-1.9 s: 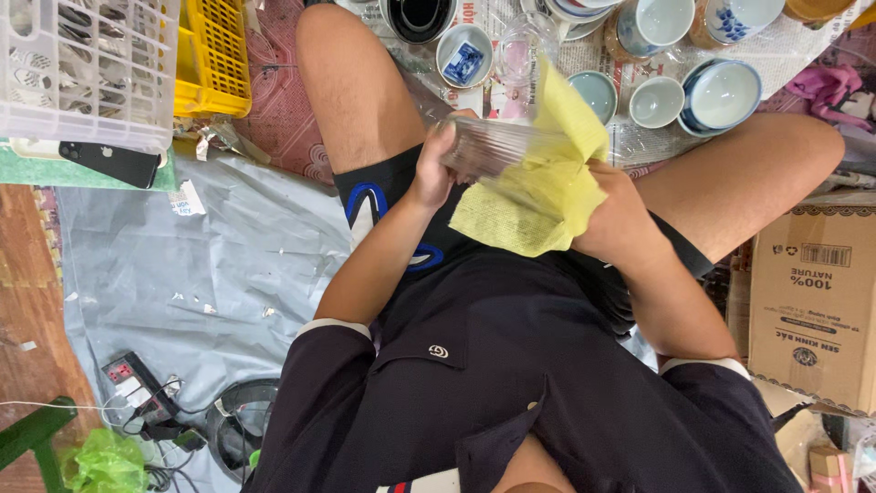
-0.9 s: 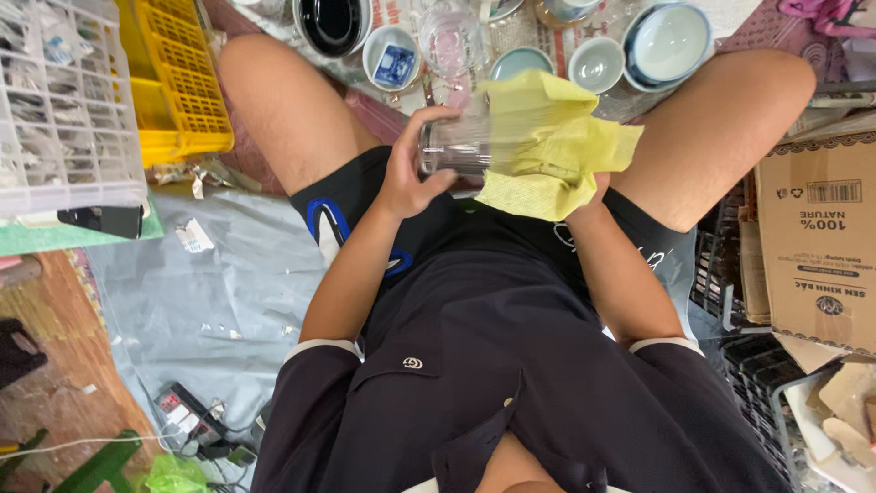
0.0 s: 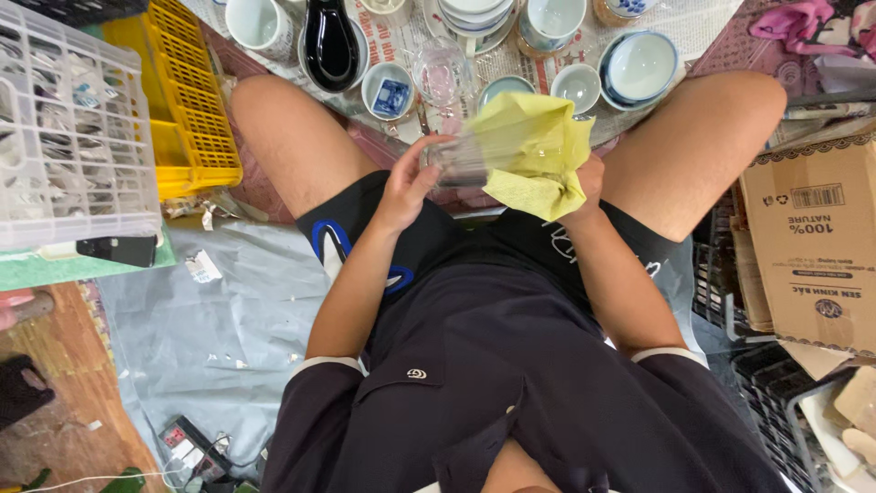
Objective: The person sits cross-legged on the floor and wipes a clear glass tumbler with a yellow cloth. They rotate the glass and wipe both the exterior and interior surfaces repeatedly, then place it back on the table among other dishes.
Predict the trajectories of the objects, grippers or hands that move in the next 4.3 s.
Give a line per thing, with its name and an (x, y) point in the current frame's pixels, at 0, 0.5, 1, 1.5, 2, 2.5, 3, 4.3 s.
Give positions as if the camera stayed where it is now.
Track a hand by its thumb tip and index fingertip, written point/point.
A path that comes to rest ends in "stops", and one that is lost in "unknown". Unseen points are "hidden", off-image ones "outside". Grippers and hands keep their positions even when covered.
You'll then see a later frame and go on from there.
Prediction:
clear glass tumbler: (482, 155) (481, 159) (482, 159) (475, 139) (484, 146) (466, 162) (469, 158) (481, 169)
yellow cloth: (534, 153) (540, 140) (527, 155) (523, 128) (540, 130) (503, 166) (517, 162) (523, 168)
left hand: (438, 168)/(449, 141) (456, 197)/(450, 138) (431, 141)/(462, 135) (449, 161)/(446, 118) (463, 178)/(450, 127) (407, 134)/(436, 129) (439, 173)/(440, 135) (432, 158)/(446, 146)
right hand: (523, 171)/(531, 154) (542, 159)/(547, 146) (518, 172)/(525, 158) (516, 146)/(526, 126) (529, 136)/(547, 111) (492, 176)/(528, 134) (498, 172)/(527, 126) (502, 204)/(523, 129)

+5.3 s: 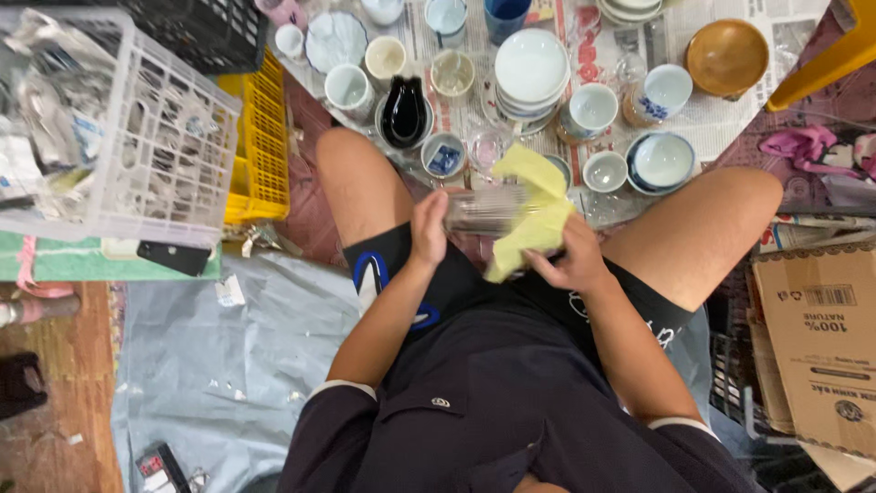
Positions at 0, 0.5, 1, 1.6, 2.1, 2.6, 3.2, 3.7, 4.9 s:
clear glass tumbler: (495, 211) (504, 220) (519, 222) (521, 223) (523, 214) (526, 217) (526, 218) (502, 226) (520, 239)
yellow cloth: (534, 211) (542, 214) (563, 212) (563, 226) (572, 211) (572, 207) (570, 214) (546, 230) (584, 213)
left hand: (446, 193)/(469, 191) (465, 213)/(474, 197) (489, 247)/(482, 203) (470, 207)/(487, 200) (483, 226)/(489, 192) (492, 248)/(492, 211) (488, 239)/(486, 195) (457, 199)/(475, 194) (500, 290)/(513, 232)
right hand: (529, 253)/(536, 222) (535, 242)/(531, 236) (567, 228)/(563, 235) (550, 247)/(553, 234) (580, 227)/(570, 224) (589, 214)/(577, 229) (579, 229)/(570, 226) (515, 269)/(524, 241) (561, 239)/(605, 218)

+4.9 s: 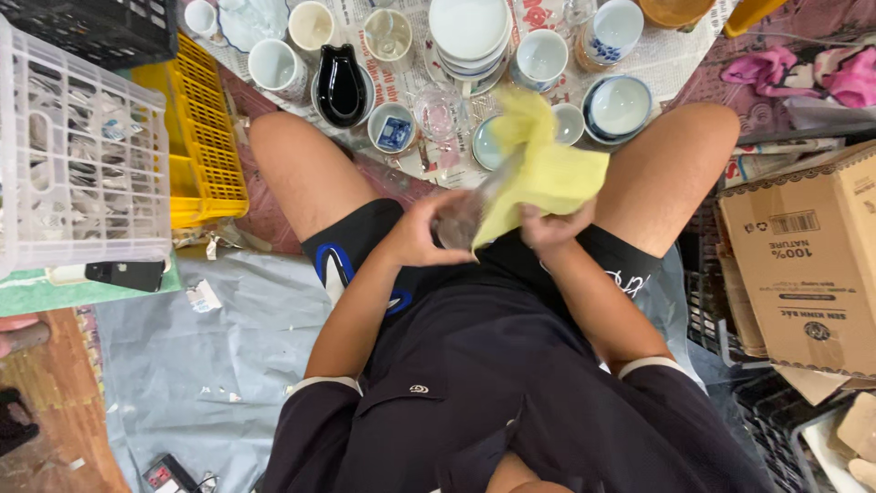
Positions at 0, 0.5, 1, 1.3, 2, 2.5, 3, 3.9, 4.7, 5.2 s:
clear glass tumbler: (479, 203) (468, 193) (478, 211) (474, 205) (508, 189) (502, 183) (504, 177) (472, 196) (476, 182) (471, 192)
yellow cloth: (539, 167) (473, 193) (489, 174) (478, 178) (530, 168) (510, 159) (517, 161) (511, 205) (524, 173) (516, 207)
left hand: (467, 258)/(472, 196) (466, 265)/(474, 214) (464, 249)/(483, 226) (469, 251)/(475, 217) (457, 211)/(487, 219) (474, 228)/(475, 187) (470, 225)/(464, 181) (413, 186)/(435, 174) (458, 214)/(425, 162) (406, 176)/(446, 167)
right hand: (519, 198)/(561, 170) (455, 237)/(480, 159) (512, 207)/(489, 148) (494, 212)/(481, 160) (562, 187)/(528, 140) (538, 188)/(512, 140) (526, 197)/(514, 142) (507, 185)/(521, 150) (521, 169)/(535, 133) (513, 190)/(532, 172)

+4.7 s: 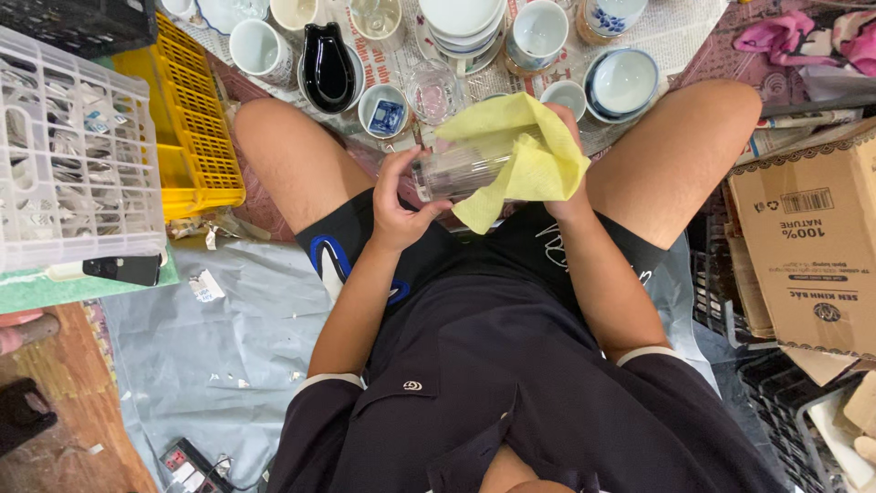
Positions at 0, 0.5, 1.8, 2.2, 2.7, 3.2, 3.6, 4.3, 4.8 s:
yellow cloth: (523, 156) (515, 193) (534, 170) (529, 204) (526, 187) (539, 171) (539, 167) (505, 203) (527, 165)
left hand: (454, 201)/(418, 147) (400, 162)/(442, 151) (443, 193)/(439, 151) (424, 170)/(445, 167) (434, 178)/(443, 158) (453, 204)/(439, 152) (454, 202)/(437, 152) (416, 162)/(437, 165) (449, 202)/(437, 153)
right hand: (519, 152)/(534, 113) (511, 175)/(531, 156) (507, 172)/(532, 125) (502, 171)/(522, 142) (502, 166)/(524, 138) (512, 155)/(532, 124) (536, 165)/(538, 119) (494, 189)/(519, 153) (517, 166)/(532, 133)

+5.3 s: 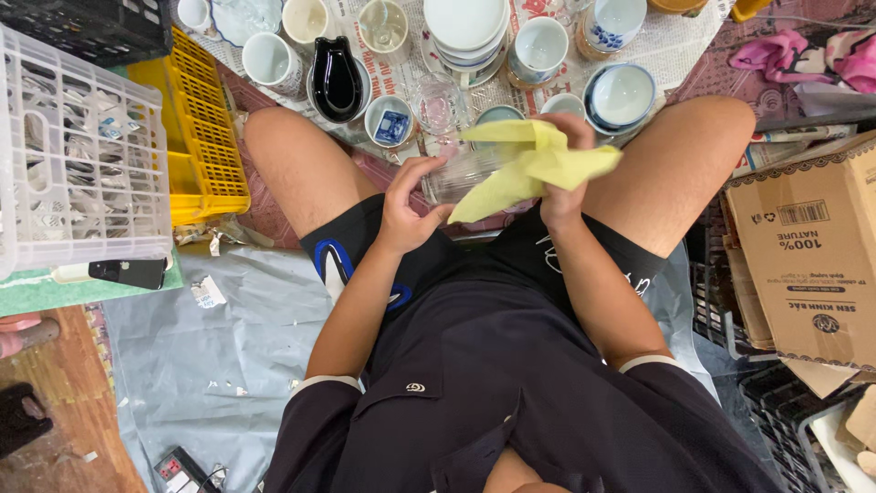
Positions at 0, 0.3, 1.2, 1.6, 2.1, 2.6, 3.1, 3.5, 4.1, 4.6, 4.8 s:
clear glass tumbler: (475, 171) (464, 163) (452, 173) (467, 172) (477, 167) stops
yellow cloth: (530, 164) (515, 171) (488, 151) (515, 145) (516, 149) (525, 141) (515, 136) (517, 150) (521, 140) stops
left hand: (454, 208)/(442, 160) (430, 184)/(426, 149) (428, 190)/(419, 156) (451, 207)/(434, 162) (419, 168)/(438, 156) (446, 204)/(436, 153) (450, 201)/(425, 143) (410, 162)/(436, 149) (448, 199)/(438, 150) (443, 203)/(450, 172) (449, 208)/(450, 170)
right hand: (543, 174)/(556, 123) (504, 185)/(542, 127) (506, 178)/(499, 177) (521, 165)/(516, 169) (520, 174)/(520, 165) (531, 152)/(528, 149) (531, 138)/(524, 140) (521, 168)/(524, 157) (533, 147)/(528, 142) (538, 130)/(529, 134) (545, 130)/(532, 136)

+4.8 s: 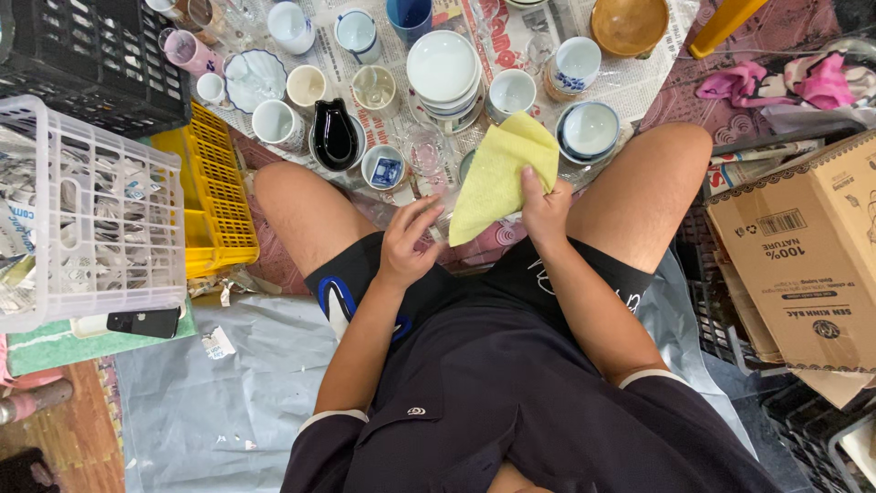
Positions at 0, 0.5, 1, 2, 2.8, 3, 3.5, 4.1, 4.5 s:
clear glass tumbler: (468, 200) (466, 206) (452, 210) (452, 216) (452, 217) (454, 212) (463, 211) (449, 203) (444, 209)
yellow cloth: (505, 173) (513, 177) (476, 200) (486, 204) (479, 223) (484, 217) (498, 204) (480, 191) (472, 202)
left hand: (444, 242)/(441, 207) (445, 245)/(428, 201) (394, 227)/(413, 200) (393, 215)/(419, 203) (402, 217)/(420, 201) (423, 227)/(421, 198) (445, 244)/(432, 206) (411, 223)/(413, 192) (411, 224)/(409, 196)
right hand: (524, 165)/(514, 171) (524, 196)/(518, 189) (483, 223)/(509, 166) (518, 182)/(530, 158) (494, 228)/(494, 175) (506, 206)/(498, 177) (525, 186)/(510, 161) (493, 224)/(500, 191) (484, 223)/(482, 217)

